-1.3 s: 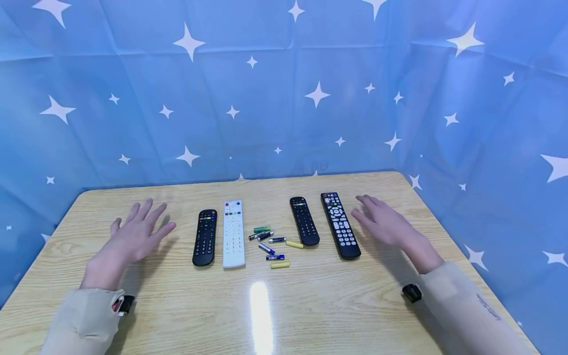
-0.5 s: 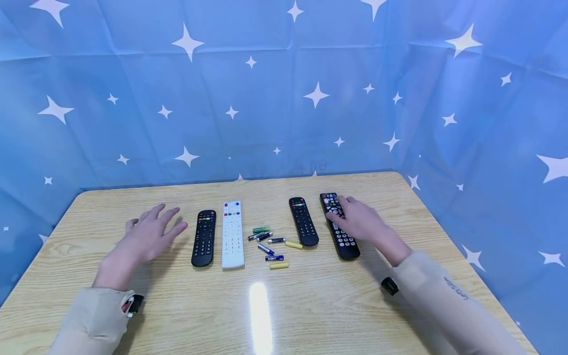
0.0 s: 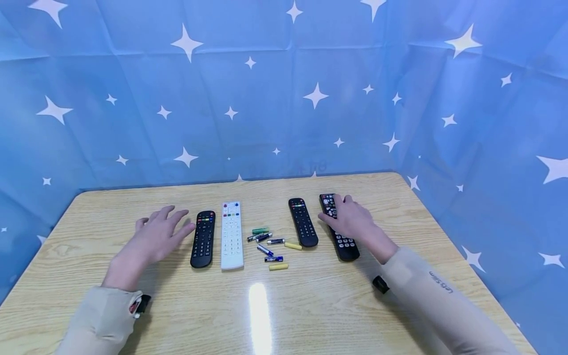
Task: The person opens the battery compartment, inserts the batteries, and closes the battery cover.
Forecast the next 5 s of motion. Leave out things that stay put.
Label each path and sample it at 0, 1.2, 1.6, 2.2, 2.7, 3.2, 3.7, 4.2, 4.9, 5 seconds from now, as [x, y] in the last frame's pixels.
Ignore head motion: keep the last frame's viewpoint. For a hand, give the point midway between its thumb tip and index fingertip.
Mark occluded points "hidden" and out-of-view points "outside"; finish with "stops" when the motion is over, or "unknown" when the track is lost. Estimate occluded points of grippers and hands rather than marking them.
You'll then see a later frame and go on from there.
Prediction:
long black remote control: [339, 227] [337, 222] [331, 218] [321, 214] [312, 212] [301, 213] [294, 212] [288, 212] [282, 213] [282, 213]
left hand: [198, 218] [213, 218] [222, 221] [240, 223] [253, 228] [266, 230] [279, 228] [286, 227] stops
right hand: [335, 204] [336, 198] [330, 193] [322, 187] [315, 185] [307, 186] [301, 185] [296, 185] stops

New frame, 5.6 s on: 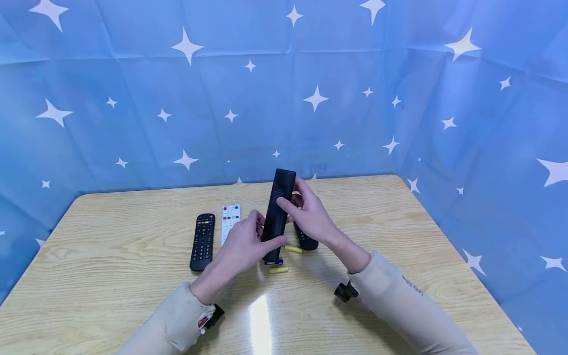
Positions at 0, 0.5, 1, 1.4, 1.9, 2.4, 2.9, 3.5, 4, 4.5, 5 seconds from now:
black battery cover: [273, 238] [275, 237] [277, 239] [278, 238] [277, 240] [274, 239] [274, 240] [272, 243] [263, 265] [253, 285] [248, 288]
left hand: [283, 233] [282, 235] [281, 229] [286, 232] [286, 236] [284, 237] [284, 232] [282, 235] [277, 257] [269, 277] [264, 280]
right hand: [287, 188] [290, 187] [293, 186] [293, 185] [292, 187] [291, 187] [294, 187] [301, 181] stops

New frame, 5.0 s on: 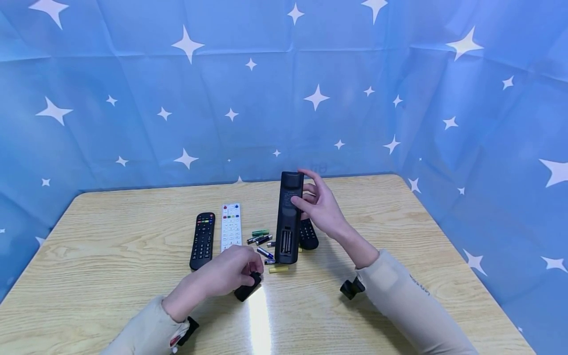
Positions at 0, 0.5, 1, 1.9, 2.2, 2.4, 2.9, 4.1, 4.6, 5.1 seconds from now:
long black remote control: [289, 218] [290, 217] [290, 217] [297, 212] [300, 211] [300, 211] [300, 211] [300, 213] [298, 214] [295, 215]
yellow battery: [279, 269] [279, 269] [279, 269] [279, 269] [282, 269] [282, 271] [280, 273] [280, 262] [283, 253] [283, 238]
left hand: [264, 279] [259, 275] [260, 281] [282, 278] [285, 277] [285, 278] [281, 278] [289, 264] [292, 252] [292, 238]
right hand: [302, 182] [303, 182] [303, 181] [310, 178] [314, 177] [315, 177] [313, 178] [312, 180] [310, 180] [307, 181]

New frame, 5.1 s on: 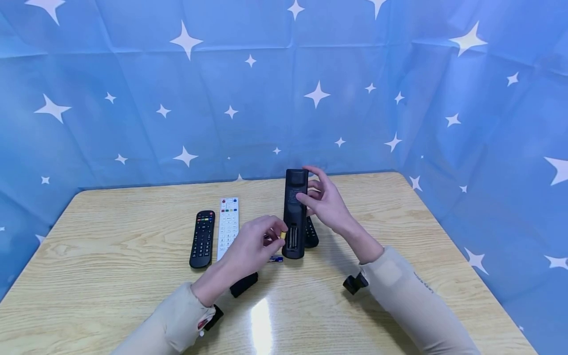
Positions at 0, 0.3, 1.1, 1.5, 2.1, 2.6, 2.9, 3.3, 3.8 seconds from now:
left hand: [292, 237] [294, 236] [296, 237] [295, 236] [294, 229] [288, 221] stops

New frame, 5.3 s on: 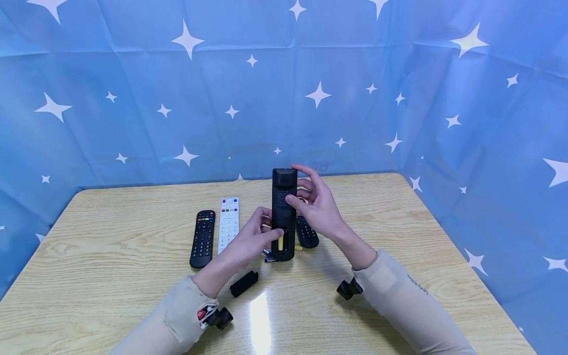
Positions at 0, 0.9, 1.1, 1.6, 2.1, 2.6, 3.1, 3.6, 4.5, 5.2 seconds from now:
long black remote control: [284, 215] [284, 212] [286, 212] [298, 211] [311, 211] [316, 211] [320, 212] [318, 213] [315, 213] [308, 211]
yellow battery: [280, 242] [280, 237] [282, 237] [292, 235] [306, 234] [312, 234] [316, 235] [314, 236] [312, 236] [304, 234]
yellow battery: [298, 248] [298, 248] [298, 248] [298, 248] [298, 248] [298, 248] [294, 246] [295, 246] [291, 241] [287, 239]
left hand: [287, 224] [287, 221] [288, 221] [292, 223] [294, 237] [294, 241] [296, 241] [297, 245] [290, 240] [287, 240]
right hand: [296, 180] [298, 177] [300, 178] [311, 178] [326, 178] [331, 178] [333, 179] [332, 180] [328, 179] [323, 178]

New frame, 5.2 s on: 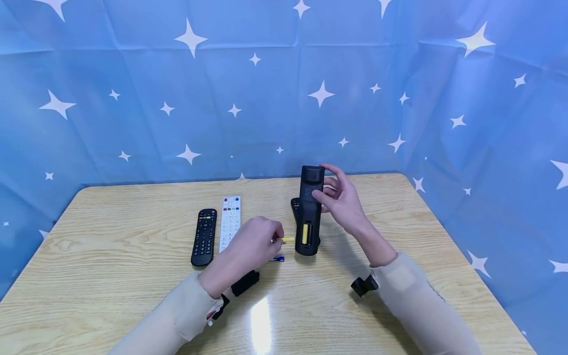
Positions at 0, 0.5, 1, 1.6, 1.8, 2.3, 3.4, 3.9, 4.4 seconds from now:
long black remote control: [310, 211] [304, 209] [300, 211] [296, 209] [295, 210] [294, 211] stops
yellow battery: [305, 234] [299, 233] [294, 231] [290, 230] [288, 230] [287, 231] [287, 236] stops
left hand: [288, 240] [290, 244] [295, 246] [297, 252] [297, 252] [297, 249] [295, 229] stops
right hand: [325, 177] [318, 176] [315, 177] [312, 175] [312, 175] [310, 176] stops

